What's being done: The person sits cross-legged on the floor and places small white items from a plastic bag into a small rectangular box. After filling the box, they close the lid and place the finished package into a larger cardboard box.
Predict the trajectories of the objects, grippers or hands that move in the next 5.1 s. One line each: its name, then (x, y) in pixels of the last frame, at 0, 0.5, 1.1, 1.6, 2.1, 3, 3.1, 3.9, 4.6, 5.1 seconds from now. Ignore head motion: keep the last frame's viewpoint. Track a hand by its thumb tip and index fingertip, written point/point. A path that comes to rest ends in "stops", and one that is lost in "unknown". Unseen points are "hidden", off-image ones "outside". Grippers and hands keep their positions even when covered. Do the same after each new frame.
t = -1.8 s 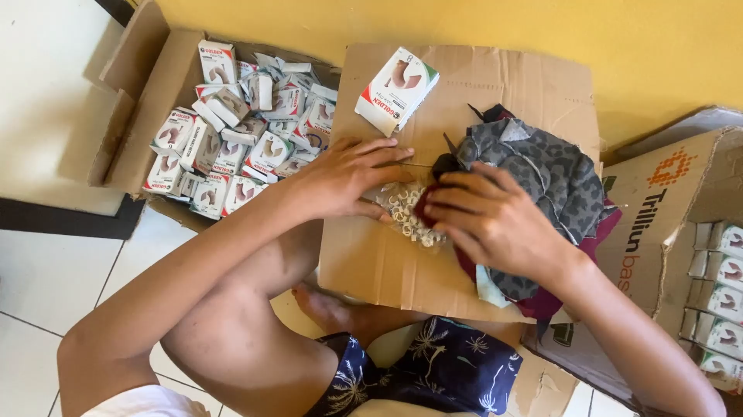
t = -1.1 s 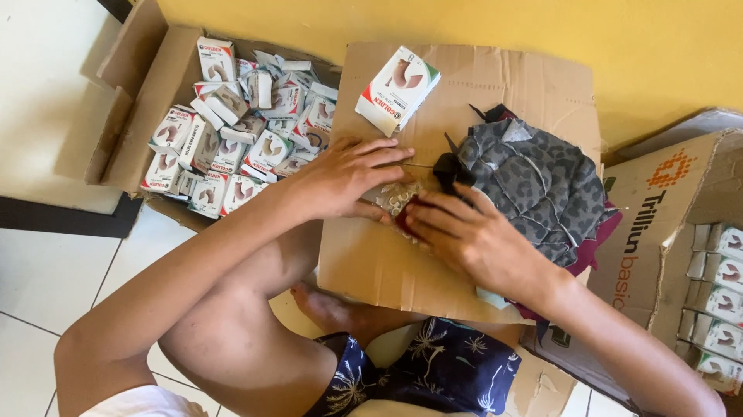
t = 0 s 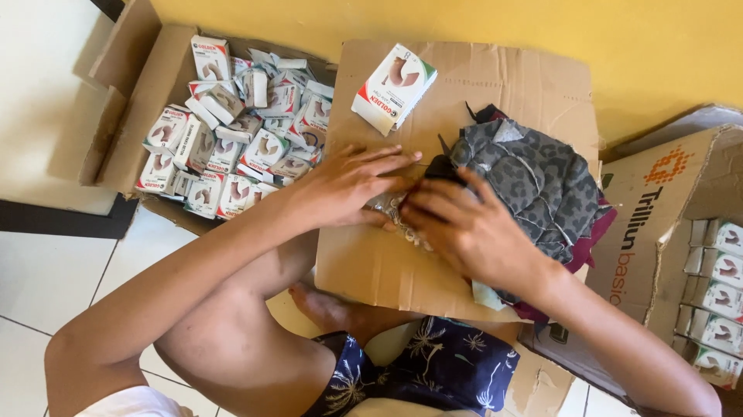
clear plastic bag of white clips: (401, 215) (409, 228) (394, 211) (393, 207) (392, 210) (395, 208) (405, 220) (401, 210) (410, 222) (404, 215)
right hand: (416, 233)/(405, 217) (422, 226)/(421, 212) (409, 246)/(407, 232) (410, 247)/(408, 235) (410, 243)/(406, 228) (415, 251)/(408, 237) (421, 237)/(418, 224) (418, 250)/(415, 240) (424, 235)/(428, 223) (422, 240)/(423, 228)

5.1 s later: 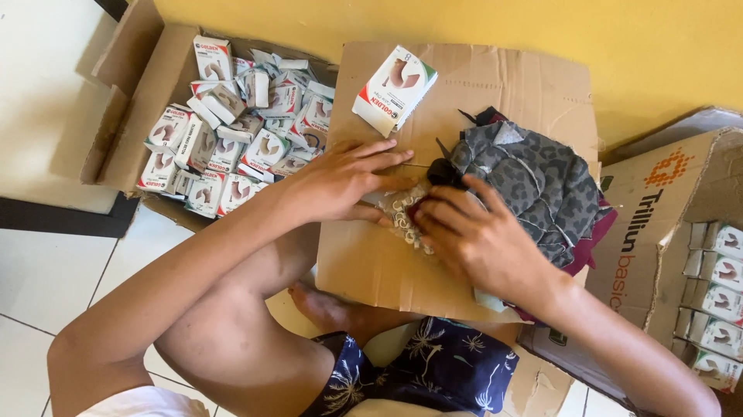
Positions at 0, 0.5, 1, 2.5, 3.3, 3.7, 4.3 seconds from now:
right hand: (423, 240)/(424, 228) (416, 251)/(415, 240) (415, 253)/(414, 242) (438, 233)/(445, 227) (442, 254)/(425, 244) (443, 263)/(425, 254) (431, 215)/(423, 202)

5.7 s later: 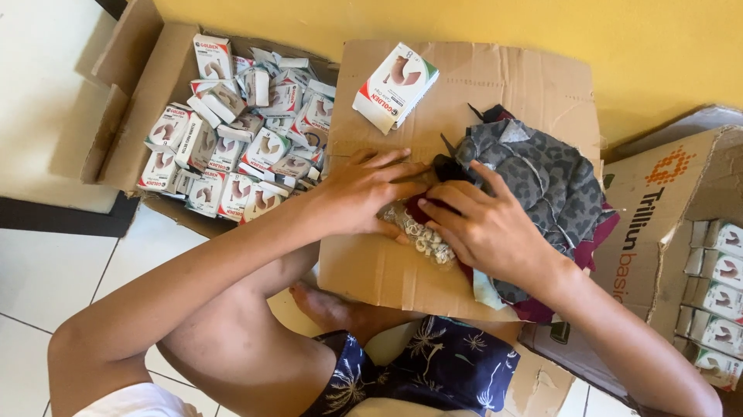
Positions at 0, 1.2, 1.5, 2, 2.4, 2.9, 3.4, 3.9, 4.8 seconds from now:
clear plastic bag of white clips: (416, 229) (395, 211) (409, 227) (393, 210) (416, 224) (418, 225) (418, 221) (413, 226) (404, 201)
left hand: (410, 249)/(424, 189) (388, 210)/(402, 200) (407, 246)/(411, 193) (404, 242)/(400, 197) (408, 239)/(415, 189) (404, 235)/(424, 188) (397, 232)/(417, 184) (398, 231)/(413, 193) (387, 221)/(388, 188)
right hand: (431, 221)/(430, 211) (416, 246)/(412, 236) (424, 232)/(421, 219) (415, 243)/(409, 231) (435, 227)/(433, 214) (432, 224)/(433, 213) (436, 228)/(439, 216) (433, 231)/(430, 220) (427, 244)/(420, 234)

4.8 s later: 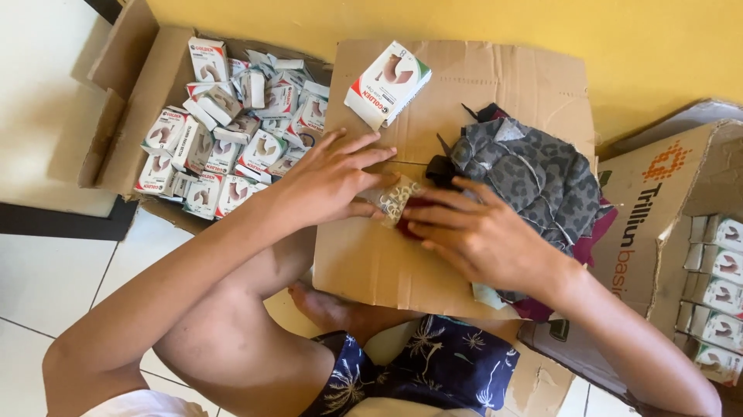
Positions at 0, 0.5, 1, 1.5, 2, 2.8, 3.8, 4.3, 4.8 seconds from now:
right hand: (420, 243)/(413, 233) (421, 232)/(416, 221) (432, 221)/(430, 210) (439, 218)/(441, 217) (442, 223)/(446, 222) (430, 243)/(431, 242) (415, 230)/(412, 214) (429, 227)/(416, 218) (437, 215)/(424, 202)

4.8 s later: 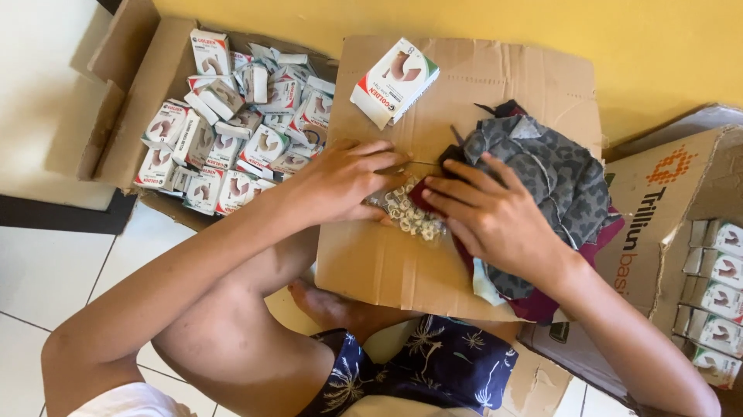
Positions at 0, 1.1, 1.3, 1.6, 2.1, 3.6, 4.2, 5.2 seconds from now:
clear plastic bag of white clips: (407, 211) (404, 217) (404, 219) (391, 205) (394, 211) (428, 219) (422, 216) (397, 193)
left hand: (392, 224)/(395, 186) (395, 231)/(398, 189) (398, 231)/(402, 188) (394, 224)/(399, 189) (408, 238)/(408, 192) (404, 206)/(400, 213) (405, 230)/(426, 192) (373, 210)/(379, 181)
right hand: (444, 214)/(431, 201) (430, 238)/(418, 230) (430, 231)/(419, 223) (413, 242)/(405, 234) (419, 235)/(410, 224) (466, 179)/(465, 198) (452, 206)/(443, 200) (419, 247)/(418, 238)

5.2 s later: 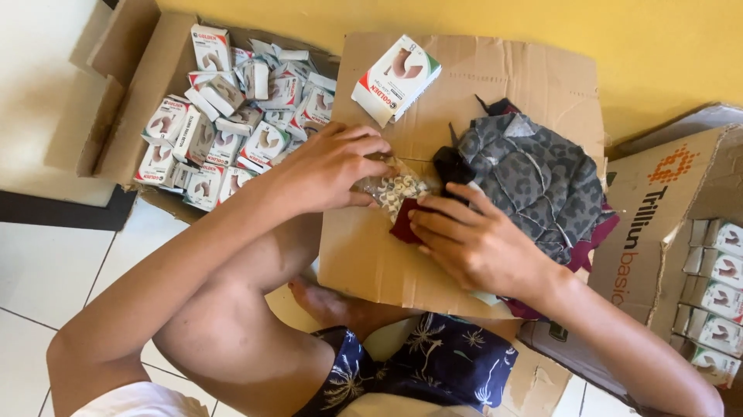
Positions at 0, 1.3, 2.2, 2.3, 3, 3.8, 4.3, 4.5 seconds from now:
clear plastic bag of white clips: (396, 191) (397, 195) (396, 193) (396, 195) (411, 224) (403, 219) (396, 215) (384, 199)
left hand: (372, 208)/(379, 179) (374, 207)/(385, 178) (381, 215)/(390, 184) (381, 215)/(393, 186) (398, 226)/(399, 195) (387, 225)/(395, 190) stops
right hand: (418, 246)/(417, 237) (416, 255)/(418, 250) (408, 250)/(406, 237) (407, 252)/(405, 239) (425, 221)/(427, 208) (417, 226)/(416, 209) (411, 225)/(410, 208) (408, 241)/(402, 225)

